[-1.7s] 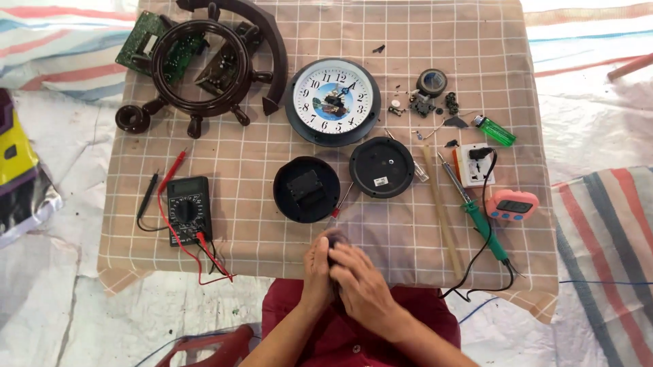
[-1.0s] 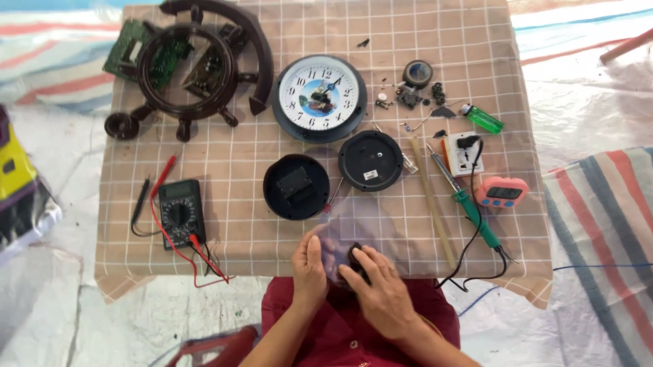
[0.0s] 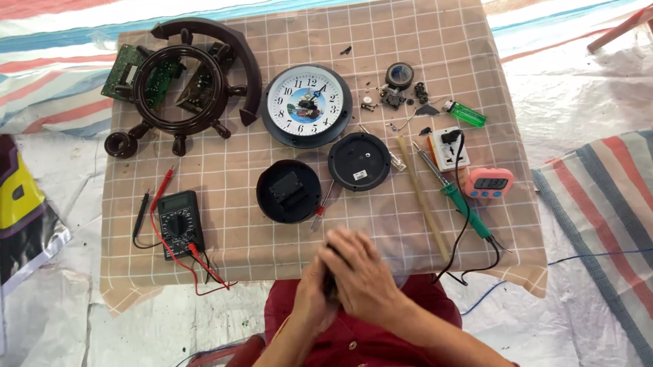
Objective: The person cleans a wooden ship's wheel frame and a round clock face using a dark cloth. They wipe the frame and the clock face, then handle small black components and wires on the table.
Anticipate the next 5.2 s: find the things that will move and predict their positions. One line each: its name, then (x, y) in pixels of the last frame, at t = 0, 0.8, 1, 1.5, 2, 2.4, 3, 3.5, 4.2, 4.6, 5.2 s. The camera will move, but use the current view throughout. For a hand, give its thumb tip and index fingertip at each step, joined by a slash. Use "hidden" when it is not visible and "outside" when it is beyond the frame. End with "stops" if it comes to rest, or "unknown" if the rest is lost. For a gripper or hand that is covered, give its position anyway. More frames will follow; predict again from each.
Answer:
clear round glass cover: (365, 263) (361, 259) (354, 256) (347, 245) (347, 247) (338, 238) (355, 230) (357, 229) hidden hidden hidden
dark cloth: (332, 273) (333, 253) (324, 252) (356, 250) (340, 238) (370, 250) (386, 282) (409, 202) (255, 83) (287, 75) (288, 121)
left hand: (321, 256)/(340, 238) (317, 256)/(334, 239) (312, 255)/(332, 231) (292, 249)/(309, 227) (296, 251)/(311, 229) (284, 244)/(298, 222) (319, 222)/(333, 208) (334, 241)/(321, 214) (246, 89)/(250, 71) (267, 117)/(265, 126) (271, 124)/(263, 113)
right hand: (333, 273)/(320, 249) (324, 265)/(309, 249) (335, 251)/(319, 228) (353, 270)/(343, 255) (340, 243)/(334, 216) (356, 274)/(342, 260) (403, 284)/(378, 273) (419, 204)/(418, 183) (265, 89)/(241, 69) (291, 79)/(289, 69) (291, 117)/(291, 120)

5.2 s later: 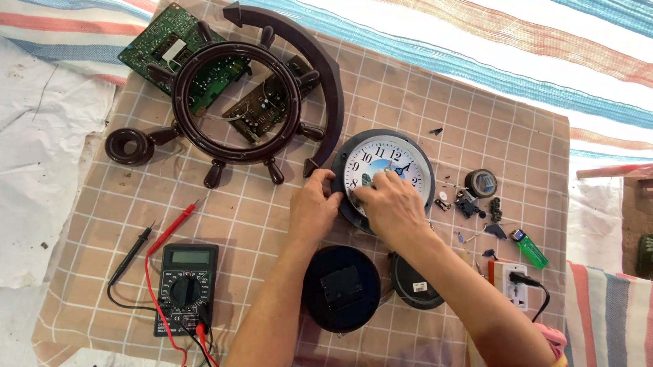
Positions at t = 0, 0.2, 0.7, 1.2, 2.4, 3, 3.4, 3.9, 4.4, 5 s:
dark cloth: (359, 198) (387, 216) (403, 208) (419, 200) (429, 211) (531, 300) (537, 317) (436, 187) (471, 220) (570, 292)
round white clock face with grey rim: (384, 180) (383, 182) (383, 183) (382, 183) (385, 181) (388, 172) (385, 182) (389, 180) (418, 226) (452, 260)
left hand: (341, 196)/(334, 178) (341, 196)/(335, 177) (342, 198)/(338, 178) (345, 197)/(334, 171) (346, 196)/(343, 181) (350, 192)/(343, 185) (347, 196)/(343, 190) (351, 201)/(354, 177) (381, 270)/(395, 221) (397, 281)/(401, 237)
right hand: (366, 197)/(362, 197) (400, 219)/(393, 216) (432, 170)/(426, 173) (429, 211)/(422, 198) (434, 219)/(426, 207) (530, 300)/(526, 282) (542, 313)/(534, 299) (439, 177)/(429, 171) (485, 215)/(470, 205) (574, 290)/(567, 268)

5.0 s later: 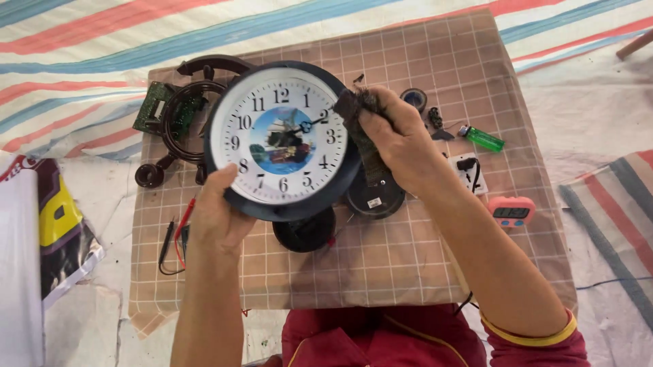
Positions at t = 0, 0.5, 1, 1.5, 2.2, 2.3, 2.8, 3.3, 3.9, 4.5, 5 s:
dark cloth: (360, 124) (356, 159) (357, 156) (324, 184) (349, 147) (347, 152) (366, 140) (388, 126) (420, 186) (426, 208) (441, 217)
round white clock face with grey rim: (284, 140) (278, 108) (282, 121) (280, 124) (280, 124) (281, 124) (282, 125) (306, 110) (316, 116) stops
left hand: (234, 159)/(251, 140) (237, 121)/(251, 103) (243, 139)/(257, 119) (242, 143)/(255, 123) (243, 145)/(254, 126) (245, 145)/(254, 126) (246, 145)/(256, 126) (283, 124)/(290, 122) (314, 163)/(311, 157) (334, 176)/(335, 169) (320, 173)/(320, 170)
right hand: (358, 121)/(347, 108) (358, 165)/(353, 149) (359, 161)/(360, 159) (327, 192)/(317, 184) (345, 152)/(345, 139) (347, 160)/(346, 146) (339, 160)/(345, 150) (379, 127)/(383, 115) (411, 187)/(420, 173) (419, 205)/(426, 202) (434, 215)/(442, 211)

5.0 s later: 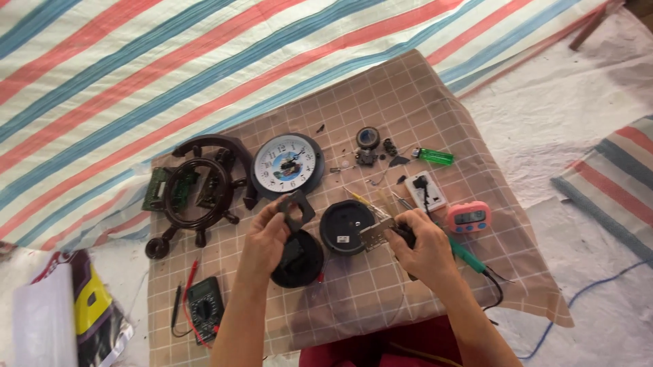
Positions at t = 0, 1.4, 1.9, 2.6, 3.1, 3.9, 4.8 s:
dark cloth: (393, 234) (339, 313) (363, 342) (373, 348) (371, 321) (366, 343) (357, 334)
small black square clock movement casing: (296, 210) (331, 322) (334, 309) (338, 311) (320, 316) (334, 331) (338, 332)
left hand: (284, 216)/(283, 214) (328, 311)/(337, 297) (301, 319)/(297, 298) (334, 329)/(315, 295) (326, 323)/(322, 288) (314, 320)/(352, 299) (352, 344)/(351, 299)
right hand: (386, 233)/(394, 229) (339, 304)/(330, 289) (350, 318)/(345, 312) (365, 325)/(355, 303) (357, 332)/(357, 291) (365, 354)/(348, 314) (362, 342)/(342, 311)

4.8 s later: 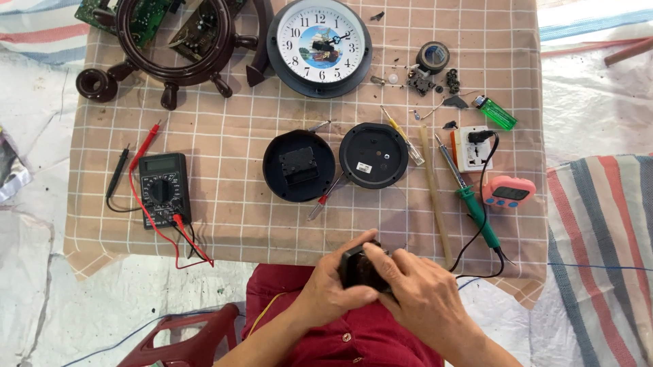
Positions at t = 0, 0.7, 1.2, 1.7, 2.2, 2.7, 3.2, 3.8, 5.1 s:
dark cloth: (373, 273) (393, 292) (399, 290) (396, 278) (387, 278) (433, 279) (357, 260) (378, 212) (359, 225)
small black square clock movement casing: (360, 268) (362, 291) (366, 282) (357, 268) (358, 256) (337, 257) (342, 261) (352, 258) (340, 248)
left hand: (370, 283)/(375, 235) (373, 302)/(383, 274) (371, 296)/(374, 269) (357, 269)/(362, 256) (353, 262)/(350, 244) (347, 266)/(338, 251) (319, 241)/(350, 229) (327, 230)/(365, 231) (318, 226)/(348, 208)
right hand: (372, 281)/(367, 246) (376, 297)/(379, 272) (374, 293)/(377, 274) (381, 280)/(381, 262) (370, 276)/(367, 266) (425, 267)/(421, 245) (367, 259)/(355, 249) (387, 210)/(378, 196) (358, 236)/(353, 214)

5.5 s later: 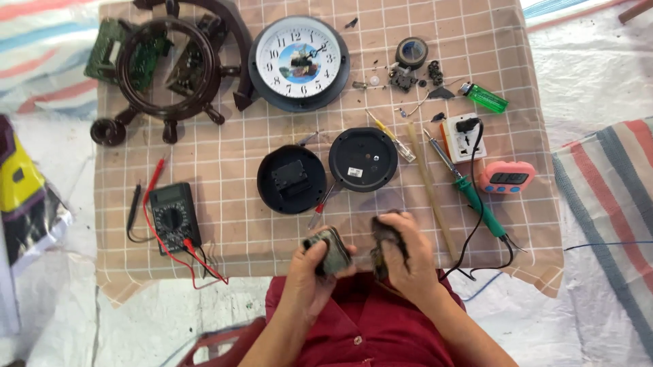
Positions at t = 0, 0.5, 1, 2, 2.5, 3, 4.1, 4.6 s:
dark cloth: (386, 243) (347, 286) (339, 279) (367, 243) (373, 253) (361, 258) (486, 272) hidden
small black square clock movement casing: (328, 252) (318, 245) (323, 244) (341, 248) (336, 252) (336, 255) (305, 242) (306, 244)
left hand: (327, 246)/(333, 230) (305, 241)/(315, 229) (313, 238)/(312, 229) (348, 265)/(334, 238) (339, 265)/(326, 234) (310, 243)/(340, 220) (275, 226)/(316, 212) (276, 236)/(315, 215)
right hand: (383, 243)/(375, 225) (355, 287)/(338, 279) (337, 290)/(327, 282) (362, 259)/(356, 235) (368, 268)/(360, 245) (357, 272)/(346, 256) (483, 267)/(479, 257) (335, 272)/(337, 278)

